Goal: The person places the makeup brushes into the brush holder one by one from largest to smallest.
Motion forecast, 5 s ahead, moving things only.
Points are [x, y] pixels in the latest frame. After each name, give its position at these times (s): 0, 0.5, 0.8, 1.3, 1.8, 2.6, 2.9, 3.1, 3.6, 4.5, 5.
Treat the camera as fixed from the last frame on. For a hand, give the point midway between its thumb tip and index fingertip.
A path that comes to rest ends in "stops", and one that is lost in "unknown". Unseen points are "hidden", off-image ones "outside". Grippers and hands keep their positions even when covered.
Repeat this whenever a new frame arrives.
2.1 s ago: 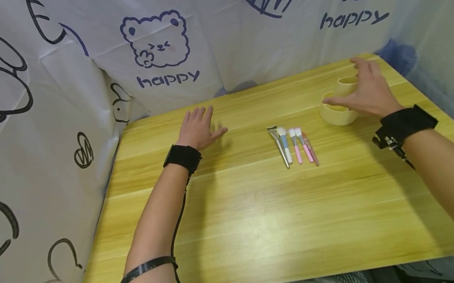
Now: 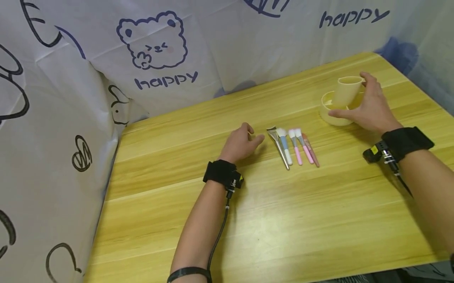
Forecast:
left hand: [255, 136] [260, 137] [261, 138] [263, 139] [262, 140] [269, 142] [270, 145] stops

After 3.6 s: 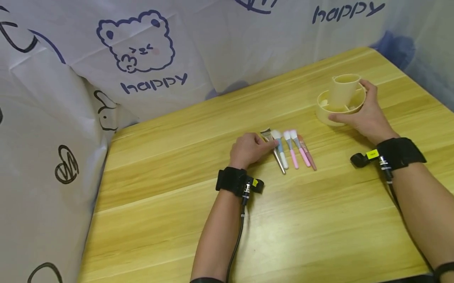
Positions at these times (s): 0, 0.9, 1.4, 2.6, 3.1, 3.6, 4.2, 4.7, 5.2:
wide metallic makeup brush: [275, 151] [268, 152] [266, 150] [275, 134] [277, 128] [280, 126] [295, 115] [302, 114] [296, 111]
left hand: [265, 148] [264, 148] [265, 148] [272, 130] [274, 125] [278, 124] [292, 114] [298, 112] [293, 109]

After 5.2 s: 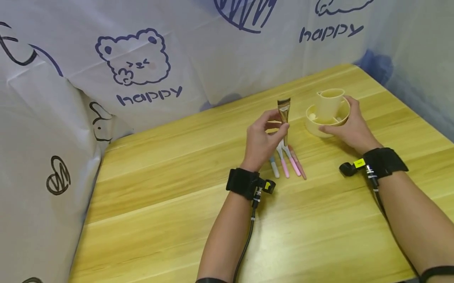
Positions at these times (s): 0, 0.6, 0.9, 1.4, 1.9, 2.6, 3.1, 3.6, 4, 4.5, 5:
wide metallic makeup brush: [284, 122] [282, 119] [280, 118] stops
left hand: [282, 120] [279, 119] [277, 118] [275, 116] stops

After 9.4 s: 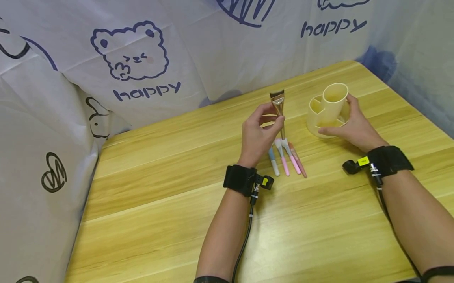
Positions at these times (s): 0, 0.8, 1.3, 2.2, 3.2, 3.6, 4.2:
wide metallic makeup brush: [280, 115] [280, 115] [280, 115] [285, 114] [312, 100] [313, 100] [322, 104]
left hand: [277, 114] [277, 115] [277, 114] [282, 113] [310, 99] [313, 100] [321, 101]

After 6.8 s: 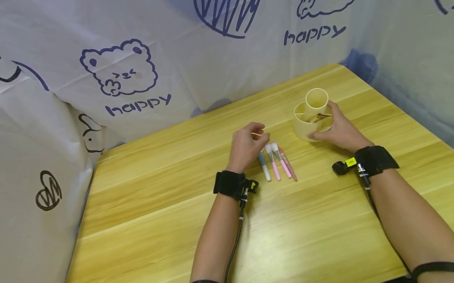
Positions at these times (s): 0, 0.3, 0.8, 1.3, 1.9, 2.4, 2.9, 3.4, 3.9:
blue and white makeup brush: [263, 163] [263, 163] [263, 162] [260, 162] [256, 153] [256, 148] stops
left hand: [263, 132] [260, 141] [260, 158] [259, 159] [255, 148] [256, 142] stops

